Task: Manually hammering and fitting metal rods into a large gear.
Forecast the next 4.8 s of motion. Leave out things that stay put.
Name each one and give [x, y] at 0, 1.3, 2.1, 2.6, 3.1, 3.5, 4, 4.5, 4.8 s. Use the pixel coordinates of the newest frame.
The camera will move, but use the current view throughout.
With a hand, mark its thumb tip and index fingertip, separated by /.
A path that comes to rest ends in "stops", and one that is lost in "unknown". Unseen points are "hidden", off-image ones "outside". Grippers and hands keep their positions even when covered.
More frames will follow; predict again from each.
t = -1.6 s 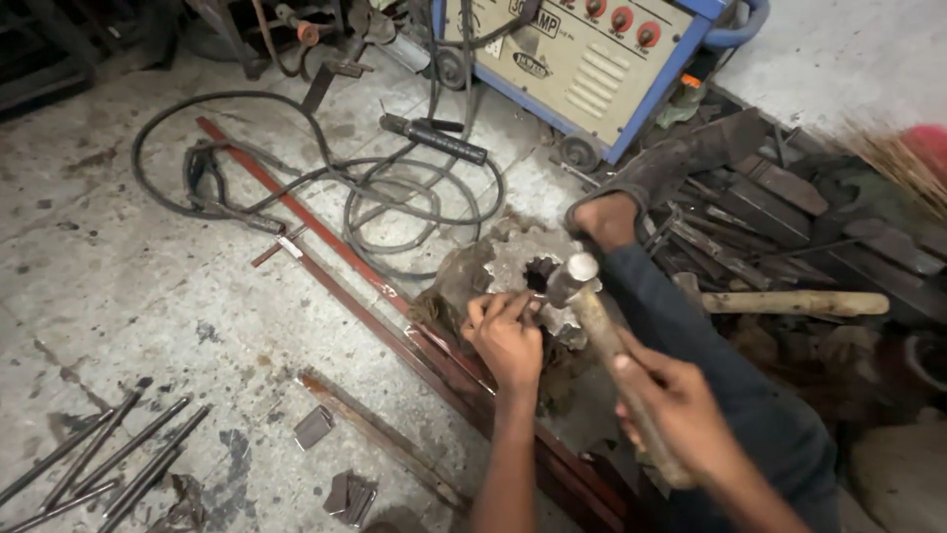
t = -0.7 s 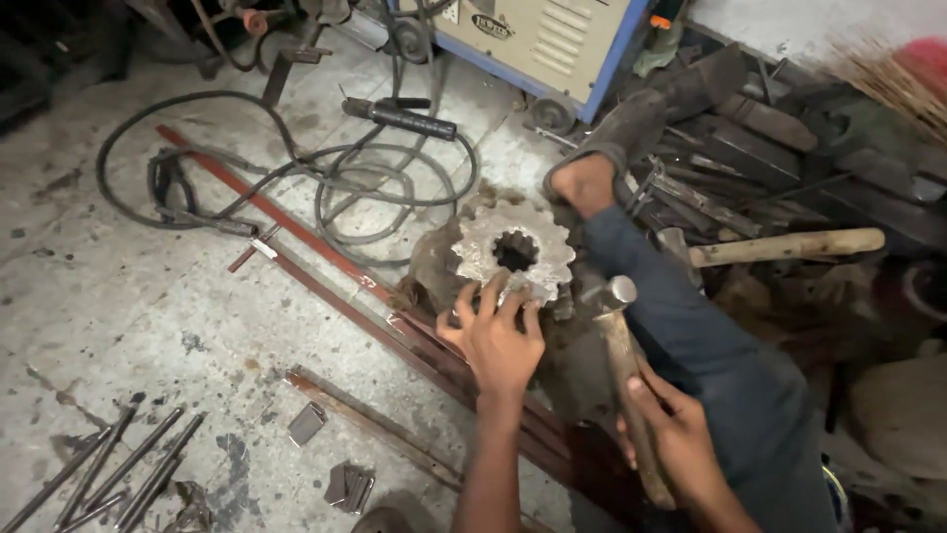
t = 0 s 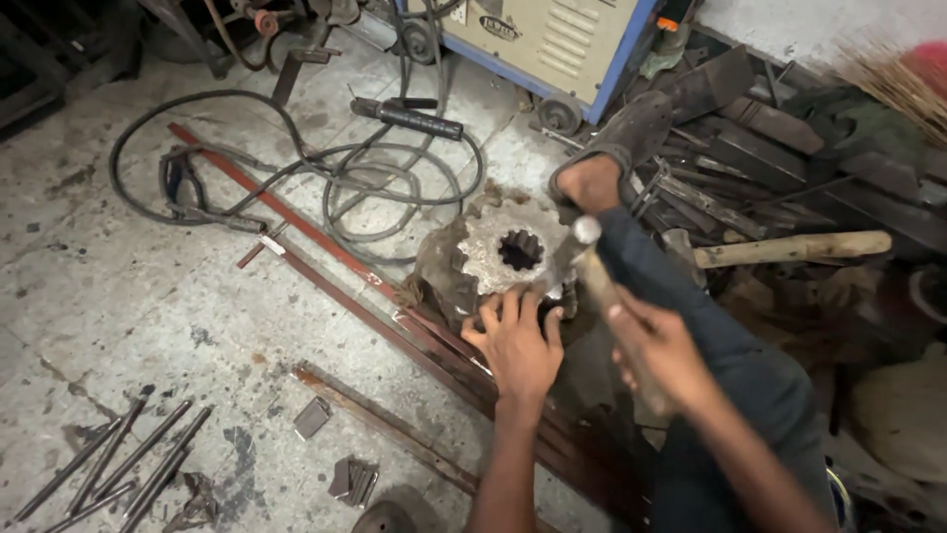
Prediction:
wooden-handled hammer: [607, 303] [563, 293] [562, 292] [569, 285] [574, 302] [599, 308] [601, 306] [620, 307] [643, 285]
small flat metal plate: hidden hidden hidden [284, 441] [469, 286] [505, 282] [516, 285] [532, 269] [529, 268]
left hand: [554, 311]/[538, 286] [324, 438]/[310, 417] [315, 436]/[311, 429] [317, 430]/[298, 434] [467, 292]/[459, 290] [503, 286]/[497, 281] [509, 294]/[506, 288] [515, 281]/[457, 249] [518, 278]/[447, 251]
right hand: [621, 311]/[617, 287] [565, 304]/[564, 280] [563, 300]/[563, 274] [570, 295]/[571, 270] [580, 312]/[578, 285] [601, 316]/[599, 291] [603, 311]/[601, 286] [624, 315]/[620, 286] [636, 316]/[636, 277]

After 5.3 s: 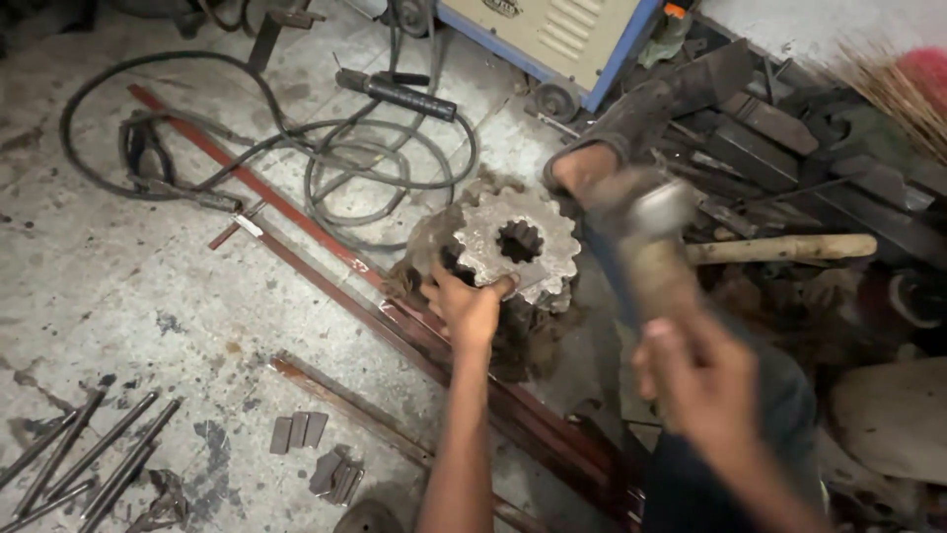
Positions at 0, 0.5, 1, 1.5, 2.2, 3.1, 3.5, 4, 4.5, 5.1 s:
wooden-handled hammer: [664, 289] [609, 307] [671, 276] [708, 254] [636, 355] [609, 338] [626, 336] [576, 326] [592, 336] [546, 333]
small flat metal plate: [528, 275] [526, 279] [526, 279] [526, 279] [524, 278] [526, 298] [522, 284] [517, 289] [491, 301] [246, 468]
left hand: [516, 282]/[429, 254] [487, 266]/[417, 260] [425, 273]/[422, 265] [412, 280]/[414, 273] [515, 300]/[515, 280] [533, 306]/[512, 272] [505, 280]/[476, 259] [400, 283]/[382, 284] [481, 310]/[480, 296] [259, 460]/[250, 456]
right hand: [659, 322]/[652, 300] [621, 325]/[617, 307] [664, 313]/[650, 294] [704, 296]/[691, 246] [645, 356]/[624, 339] [622, 329]/[599, 339] [639, 340]/[617, 326] [580, 346]/[577, 325] [605, 317]/[575, 333] [555, 322]/[521, 332]

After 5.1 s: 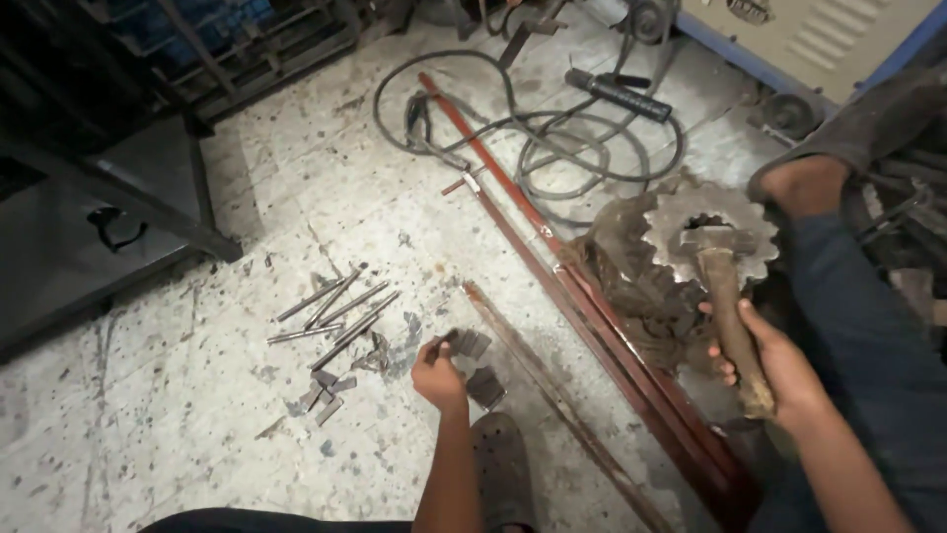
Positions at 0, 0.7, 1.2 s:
left hand: [449, 344]/[444, 340] [480, 349]/[462, 333] [468, 343]/[459, 334]

